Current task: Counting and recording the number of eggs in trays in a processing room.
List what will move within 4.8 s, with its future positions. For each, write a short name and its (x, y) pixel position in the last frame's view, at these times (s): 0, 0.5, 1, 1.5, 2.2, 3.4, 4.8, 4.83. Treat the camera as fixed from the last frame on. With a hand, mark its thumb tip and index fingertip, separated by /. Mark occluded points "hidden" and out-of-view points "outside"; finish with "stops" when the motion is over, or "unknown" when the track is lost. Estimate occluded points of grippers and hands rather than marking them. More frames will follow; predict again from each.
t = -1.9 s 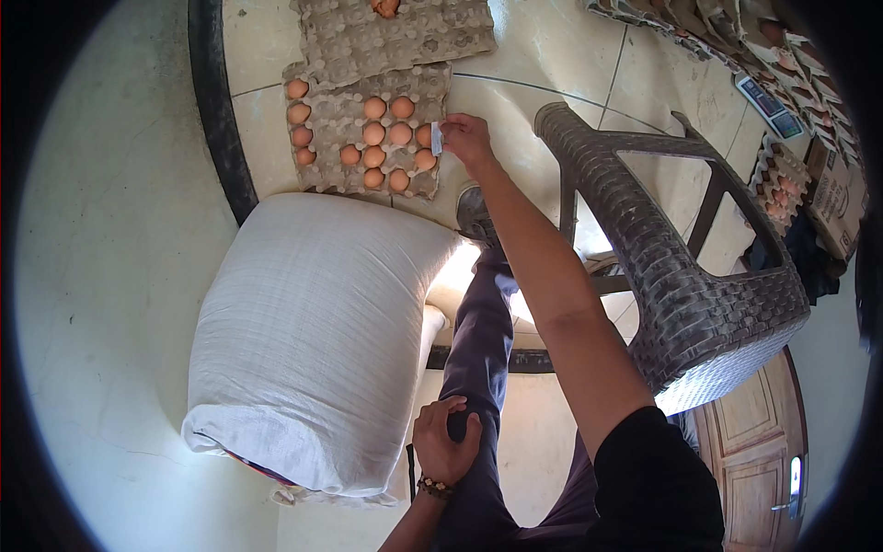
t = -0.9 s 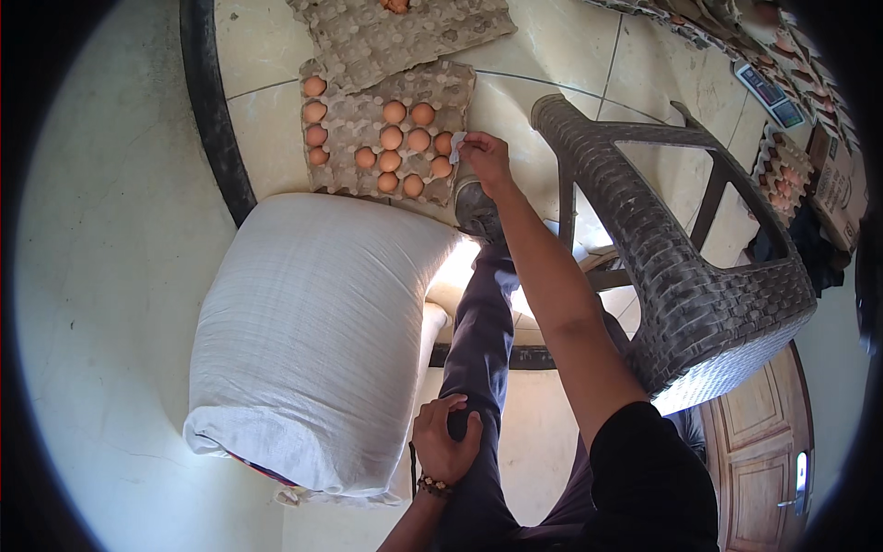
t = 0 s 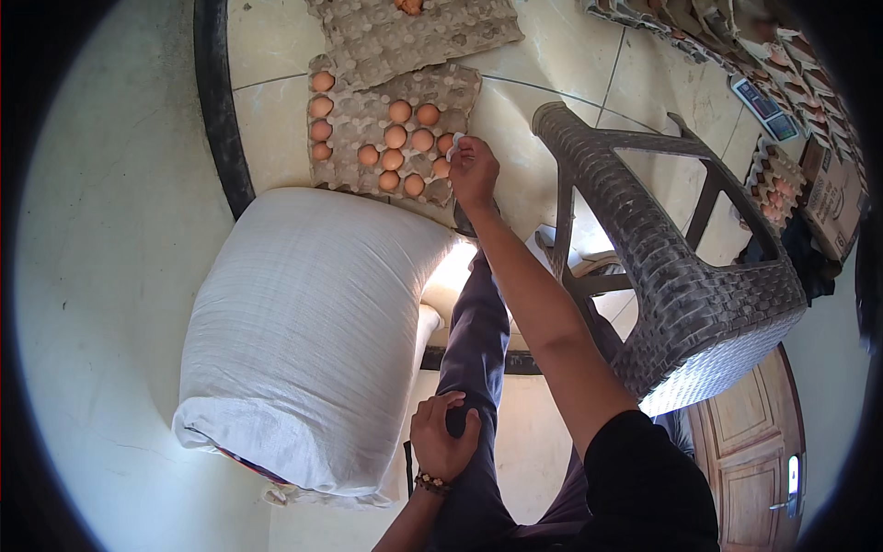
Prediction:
cardboard egg tray partly filled with brown eggs: (390, 135) (386, 134) (387, 136) (386, 131) (385, 132) (378, 126) (367, 124) (377, 125)
small white sticker label: (455, 144) (454, 144) (456, 149) (450, 146) hidden (452, 144) (434, 153) (444, 155)
left hand: (468, 413)/(458, 398) (469, 413)/(459, 399) (472, 413)/(462, 396) (432, 167)/(431, 136) (439, 159)/(442, 137) (456, 136)/(446, 129) stops
right hand: (452, 155)/(458, 143) (443, 157)/(454, 159) (454, 166)/(458, 162) (446, 163)/(456, 164) (483, 178)/(492, 174) (429, 185)/(451, 158) (440, 166)/(438, 162) (442, 165)/(441, 161)

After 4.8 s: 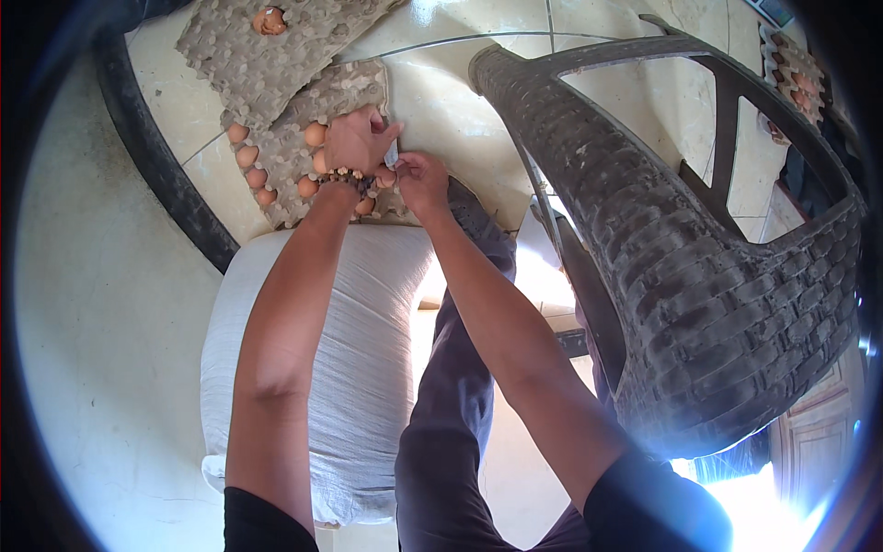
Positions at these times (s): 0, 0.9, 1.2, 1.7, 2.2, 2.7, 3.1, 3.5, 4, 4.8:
cardboard egg tray partly filled with brown eggs: (309, 149) (304, 154) (305, 155) (309, 158) (313, 163) (306, 144) (347, 132) (296, 144) (281, 159) (314, 230)
small white sticker label: (392, 152) (387, 165) (384, 154) (389, 154) (393, 151) (380, 111) (451, 85) (404, 85) (397, 92) (466, 149)
left hand: (395, 129)/(381, 129) (374, 156)/(379, 142) (380, 166)/(384, 142) (381, 147)/(374, 146) (328, 180)/(304, 171) (273, 169)/(264, 181) (302, 161)/(312, 173) (254, 177)/(271, 179) (233, 190)/(255, 199) (257, 259)/(286, 248)
right hand: (398, 162)/(396, 158) (394, 170)/(394, 166) (385, 170)/(386, 168) (388, 170)/(389, 166) (395, 162)/(413, 149) (359, 98)/(364, 96) (423, 87)/(435, 88) (378, 92)/(391, 91) (370, 104)/(385, 102) (443, 154)/(456, 153)

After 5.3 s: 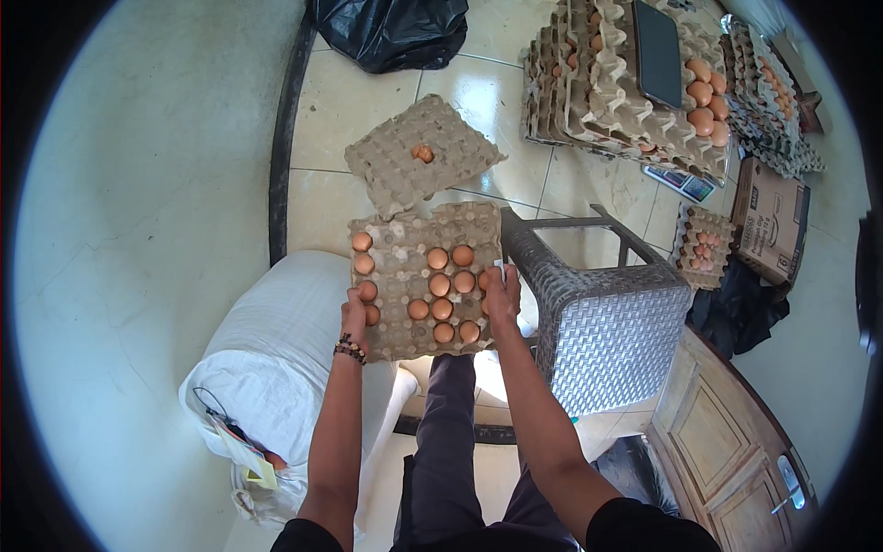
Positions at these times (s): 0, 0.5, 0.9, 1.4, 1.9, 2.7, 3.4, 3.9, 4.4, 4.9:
cardboard egg tray partly filled with brown eggs: (425, 280) (458, 300) (462, 300) (446, 364) (621, 379) (645, 363) stops
small white sticker label: (499, 270) (517, 283) (515, 273) (530, 336) (685, 378) hidden hidden hidden hidden hidden
left hand: (357, 286)/(363, 294) (405, 308)/(402, 323) (421, 316)/(433, 328) (396, 391)/(397, 382) (546, 388)/(544, 380) (372, 361)/(366, 346) unknown
right hand: (490, 269)/(494, 273) (509, 278)/(518, 276) (507, 274)/(517, 268) (512, 337)/(527, 315) (674, 374)/(669, 364) (638, 434)/(658, 430) (559, 435)/(549, 428) (548, 415)/(540, 418) (535, 411)/(524, 408) (527, 467)/(524, 459)

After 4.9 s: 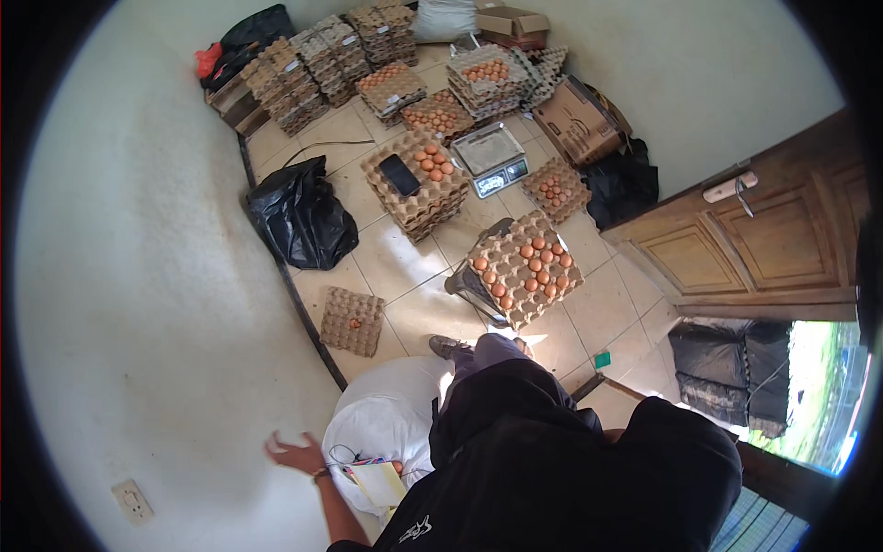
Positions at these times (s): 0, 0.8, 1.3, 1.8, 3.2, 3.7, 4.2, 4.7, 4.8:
left hand: (301, 435)/(273, 433) (490, 405)/(486, 406) (515, 395)/(515, 393) (581, 347)/(581, 352) (645, 301)/(641, 302) (568, 335)/(556, 335) (504, 315)/(485, 323) (496, 308)/(489, 317) (495, 306)/(489, 314)
right hand: (536, 370)/(537, 371) (602, 389)/(602, 385) (619, 371)/(618, 372) (666, 270)/(668, 278) (620, 209)/(612, 201) (584, 249)/(578, 251) (557, 251)/(558, 257) (555, 247)/(551, 249) (553, 243)/(550, 243)

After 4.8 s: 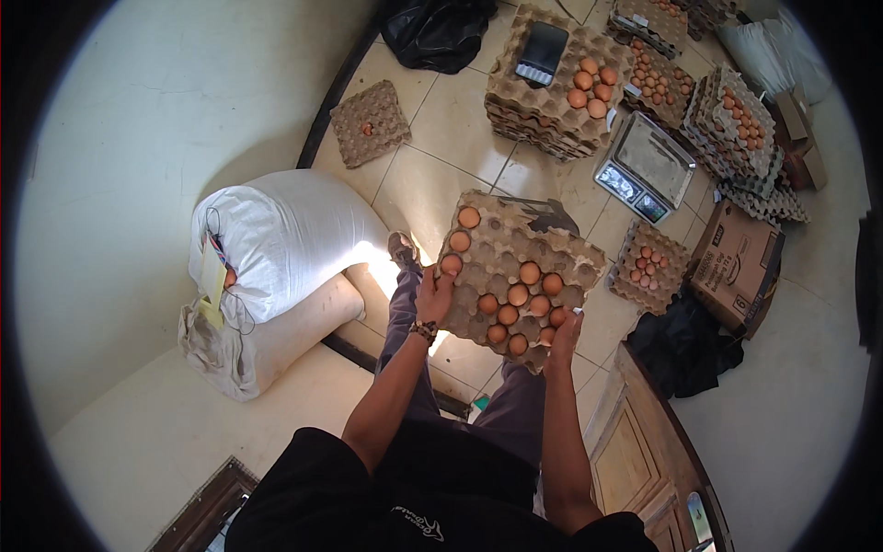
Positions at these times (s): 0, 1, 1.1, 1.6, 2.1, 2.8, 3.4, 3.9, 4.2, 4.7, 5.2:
cardboard egg tray partly filled with brown eggs: (517, 279) (410, 167) stops
small white sticker label: (577, 310) hidden hidden (438, 163) hidden hidden hidden (445, 157) stops
pen with black grip: hidden hidden hidden hidden hidden (230, 238) (368, 214) (552, 307) (614, 349) (549, 326) (556, 294)
pack of yellow-backed white label sheets: (212, 273) (212, 273) (212, 273) (212, 273) (212, 273) (209, 274) (222, 264) (408, 223) (500, 275) (513, 276) (513, 282)
gray woven plastic stool: (541, 215) (541, 215) (541, 215) (541, 215) (541, 215) (541, 215) (541, 215) (541, 215) (541, 215) (505, 262) (504, 259)
left hand: (450, 271)/(441, 267) (383, 183)/(388, 190) (382, 185)/(387, 192) (390, 197)/(396, 202) (358, 282)/(359, 288) (236, 293)/(210, 275) (220, 280)/(212, 268) (387, 274)/(395, 233) (497, 324)/(519, 299) (489, 250)/(497, 216) (483, 270)/(485, 233)
right hand: (567, 309)/(569, 302) (451, 155)/(453, 160) (449, 154)/(451, 160) (452, 153)/(458, 159) (215, 227)/(211, 220) (239, 237)/(241, 233) (370, 235)/(362, 224) (525, 322)/(532, 308) (595, 339)/(601, 339) (551, 312)/(564, 311) (542, 285)/(568, 280)

